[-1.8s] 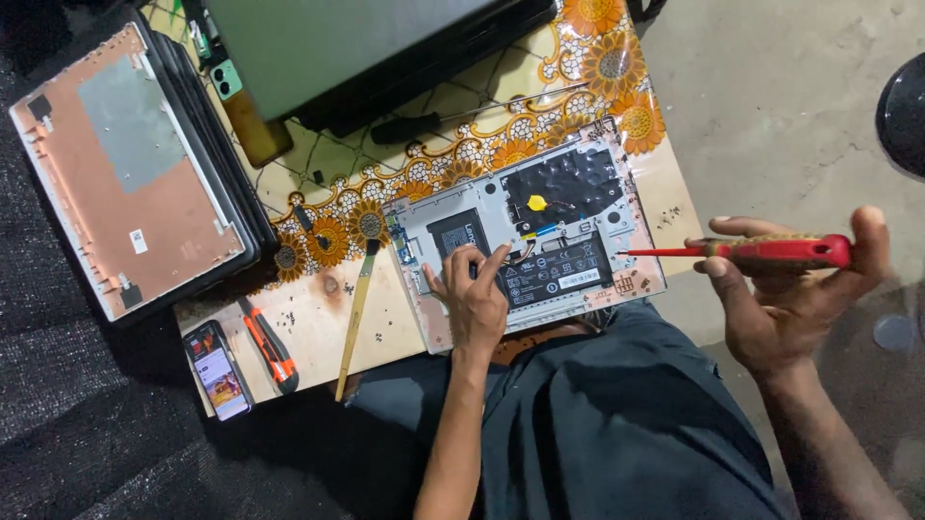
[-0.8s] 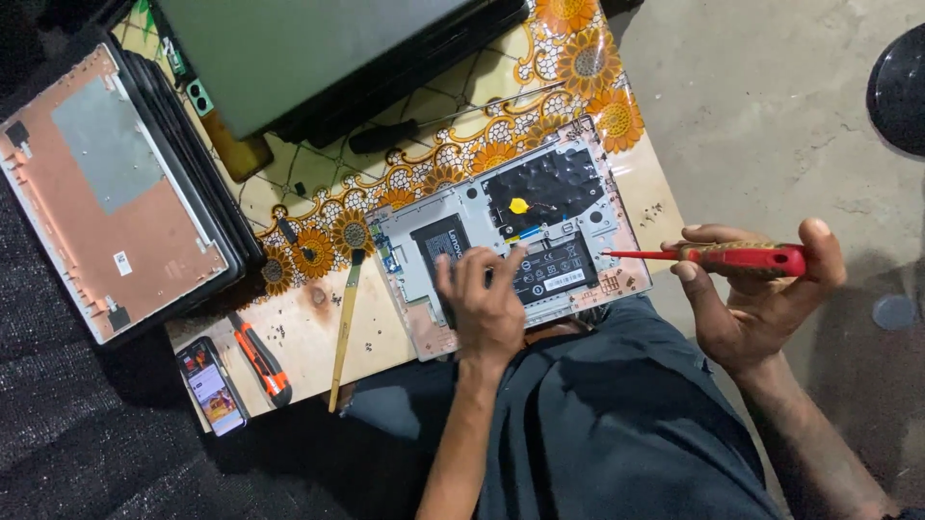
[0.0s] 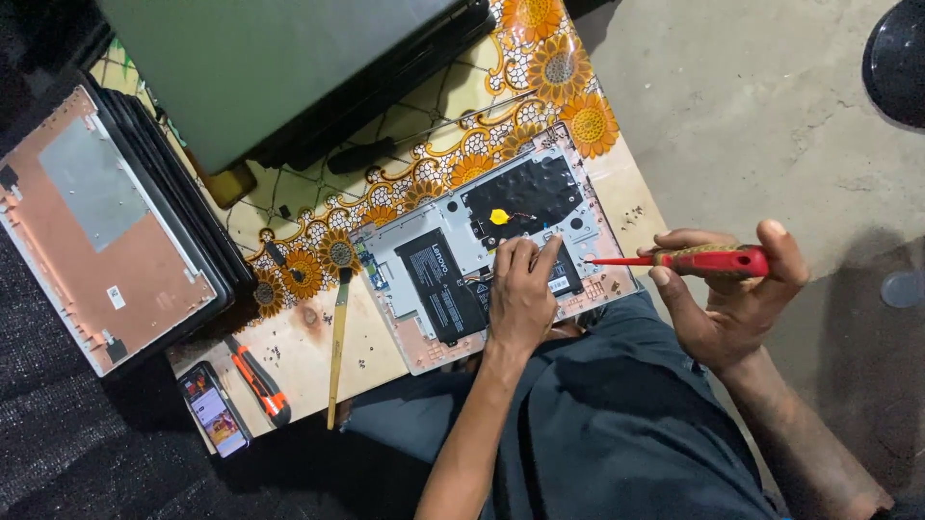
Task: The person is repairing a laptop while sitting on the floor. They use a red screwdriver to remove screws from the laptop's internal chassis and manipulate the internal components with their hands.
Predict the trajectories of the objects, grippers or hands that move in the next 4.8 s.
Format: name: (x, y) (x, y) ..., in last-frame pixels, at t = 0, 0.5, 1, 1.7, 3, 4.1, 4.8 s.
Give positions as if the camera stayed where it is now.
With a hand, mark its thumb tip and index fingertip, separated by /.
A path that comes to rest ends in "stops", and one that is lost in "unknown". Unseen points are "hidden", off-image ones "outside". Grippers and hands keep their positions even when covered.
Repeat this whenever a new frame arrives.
red screwdriver: (687, 260) (656, 273) (642, 272) (592, 285) (592, 294) (602, 283) (597, 288)
right hand: (658, 270)/(749, 232) (631, 281)/(696, 255) (618, 281)/(673, 253) (593, 313)/(600, 289) (587, 309)/(597, 309) (589, 300)/(618, 284) (594, 314)/(623, 307)

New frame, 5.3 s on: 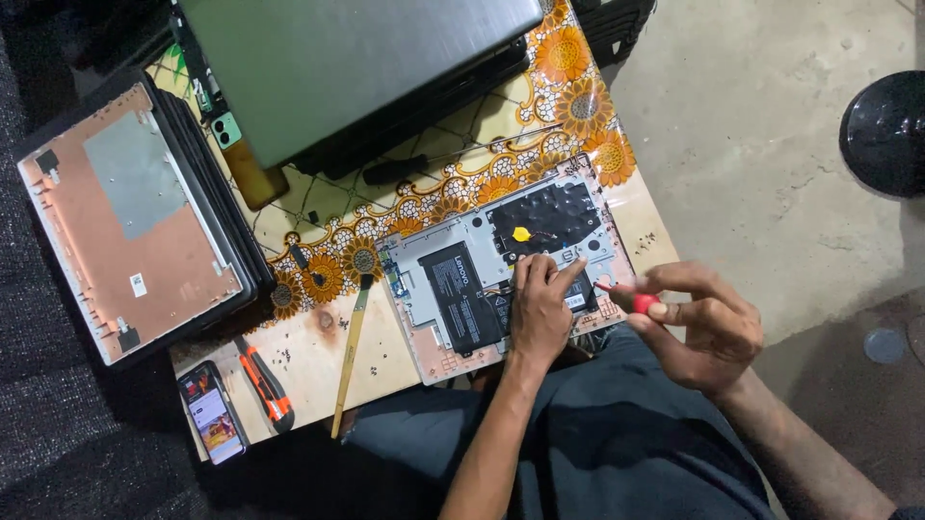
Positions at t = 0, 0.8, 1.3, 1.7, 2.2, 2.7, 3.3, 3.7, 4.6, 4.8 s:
red screwdriver: (627, 298) (621, 293) (634, 292) (632, 295) (629, 309) (633, 304) (631, 293) (672, 297) (734, 305) (728, 307)
left hand: (547, 285)/(579, 255) (551, 279)/(580, 265) (550, 283)/(582, 264) (546, 292)/(579, 257) (545, 287)/(577, 256) (549, 286)/(580, 257) (564, 292)/(573, 273) (535, 290)/(526, 272) (533, 303)/(537, 296) (534, 302)/(539, 297)
right hand: (635, 316)/(654, 313) (620, 317)/(636, 307) (625, 313)/(636, 308) (622, 312)/(635, 304) (620, 322)/(629, 313) (616, 322)/(637, 312) (622, 322)/(636, 297) (661, 325)/(725, 309) (757, 327)/(875, 306) (748, 330)/(866, 310)

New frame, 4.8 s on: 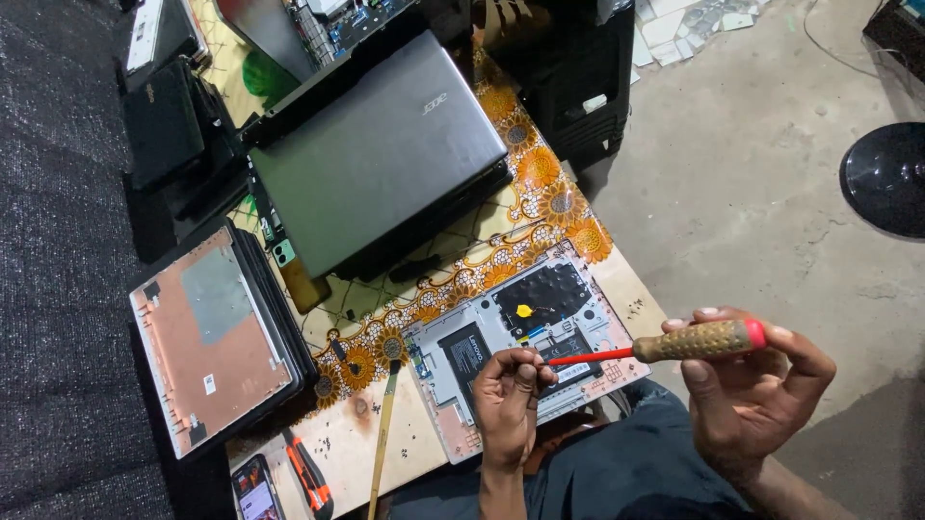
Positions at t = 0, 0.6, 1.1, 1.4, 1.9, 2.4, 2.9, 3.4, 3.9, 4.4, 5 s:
red screwdriver: (671, 347) (655, 355) (638, 377) (630, 377) (617, 359) (645, 298) (617, 305) (607, 305) (581, 314) (567, 313) (570, 314)
left hand: (530, 365)/(534, 361) (531, 367)/(535, 363) (536, 364)/(538, 362) (527, 369)/(529, 366) (517, 360)/(515, 336) (449, 361)/(447, 346) (467, 358)/(455, 343) stops
right hand: (691, 365)/(771, 336) (675, 376)/(756, 355) (665, 417)/(719, 393) (641, 401)/(717, 382) (626, 388)/(701, 365) (647, 322)/(708, 299) (616, 322)/(641, 296) (606, 321)/(623, 295) (574, 325)/(580, 320) (560, 328)/(563, 321) (561, 334)/(567, 323)

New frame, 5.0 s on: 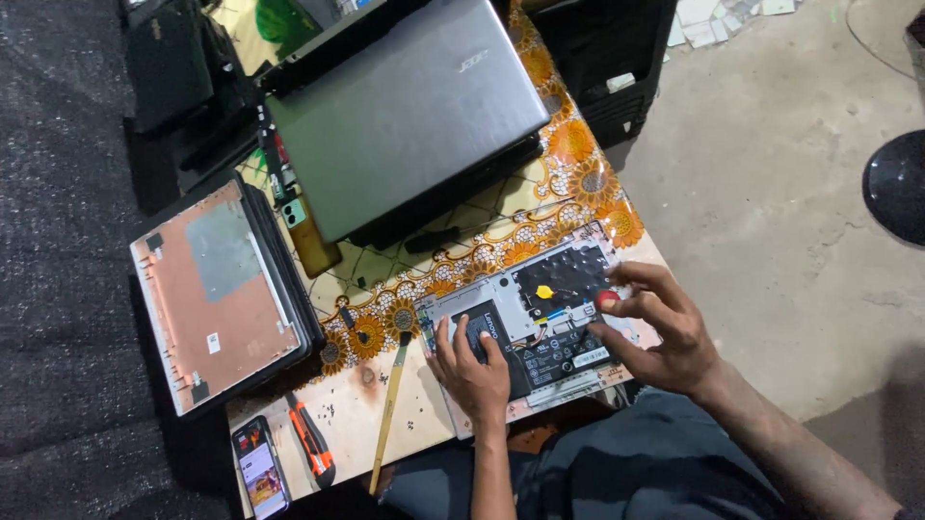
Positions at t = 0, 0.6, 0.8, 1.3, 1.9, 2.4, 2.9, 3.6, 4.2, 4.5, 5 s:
red screwdriver: (606, 300) (615, 304) (621, 304) (620, 306) (614, 302) (626, 306) (644, 309) (642, 317) (632, 324) (623, 331) (629, 323)
left hand: (483, 337)/(468, 317) (483, 338)/(467, 318) (484, 337)/(467, 318) (484, 337)/(468, 318) (484, 339)/(467, 319) (478, 339)/(465, 323) (403, 392)/(398, 380) (413, 433)/(405, 418) (409, 427)/(410, 416) (408, 427)/(412, 417) (398, 431)/(402, 420)
right hand: (593, 321)/(602, 311) (606, 313)/(617, 311) (606, 315)/(626, 313) (610, 315)/(626, 314) (601, 311)/(611, 312) (626, 320)/(649, 310) (651, 318)/(678, 316) (647, 329)/(675, 325) (632, 340)/(659, 337) (619, 348)/(645, 345) (627, 339)/(651, 337)

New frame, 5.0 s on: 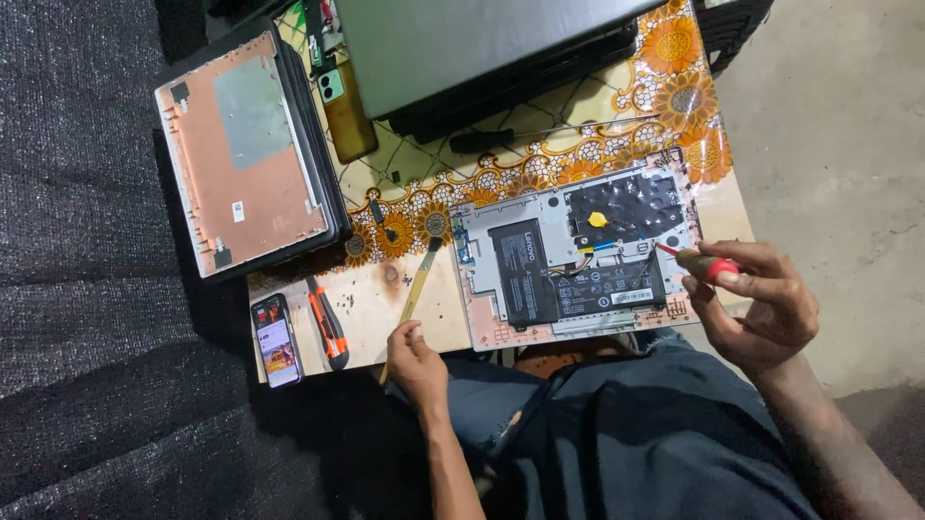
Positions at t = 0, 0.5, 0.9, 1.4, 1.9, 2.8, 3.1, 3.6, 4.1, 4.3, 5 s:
red screwdriver: (698, 263) (709, 244) (683, 335) (645, 362) (644, 356) (649, 341) (666, 318) (663, 312) (659, 310) (659, 310) (638, 331)
tiny screw: hidden hidden hidden (525, 336) (529, 336) (529, 330) (535, 323) (538, 321) (538, 321) (540, 319) (537, 310)
left hand: (412, 334)/(417, 324) (417, 331)/(414, 326) (485, 343)/(480, 339) (518, 340)/(513, 337) (523, 333)/(522, 336) (517, 331)/(518, 329) (519, 326)/(518, 323) (530, 322)/(528, 319) (532, 324)/(544, 318) (533, 325)/(541, 317) (534, 315)/(540, 309)
right hand: (688, 281)/(723, 281) (708, 252)/(746, 247) (698, 367)/(800, 378) (665, 395)/(686, 341) (662, 383)/(679, 331) (670, 369)/(763, 363) (695, 341)/(787, 321) (692, 333)/(775, 310) (687, 330)/(767, 306) (685, 331)/(765, 309) (664, 357)/(711, 345)

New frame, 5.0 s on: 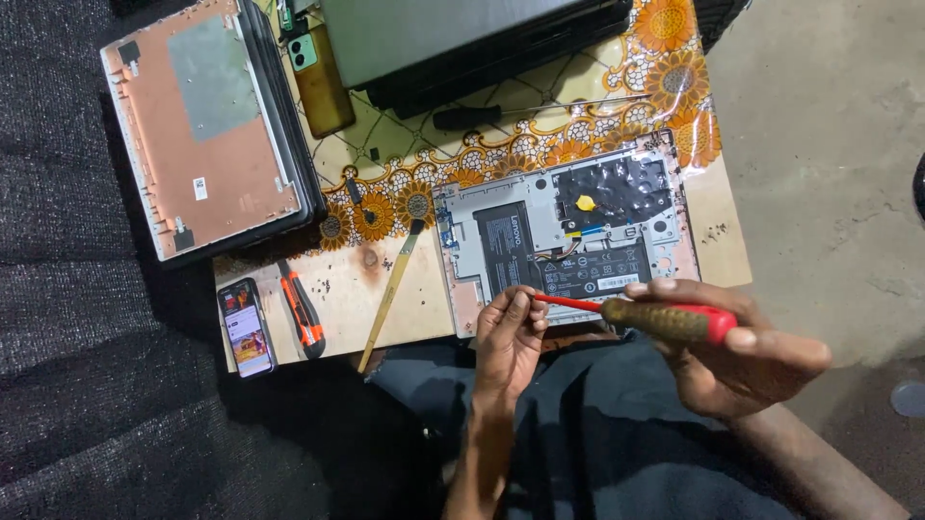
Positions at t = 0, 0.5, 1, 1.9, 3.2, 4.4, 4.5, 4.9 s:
red screwdriver: (642, 315) (647, 291) (676, 241) (670, 215) (571, 238) (525, 243) (536, 244) (539, 236)
tiny screw: (529, 293) (536, 287) (563, 232) (565, 208) (521, 232) hidden hidden hidden
left hand: (526, 299)/(532, 292) (526, 292)/(537, 282) (517, 281)/(539, 273) (530, 231)/(505, 244) (524, 236)/(504, 246) stops
right hand: (668, 342)/(720, 330) (671, 317)/(750, 309) (694, 272)/(778, 260) (686, 244)/(763, 224) (580, 264)/(601, 242) (518, 252)/(519, 253) (520, 250)/(529, 250) (527, 246)/(541, 245)

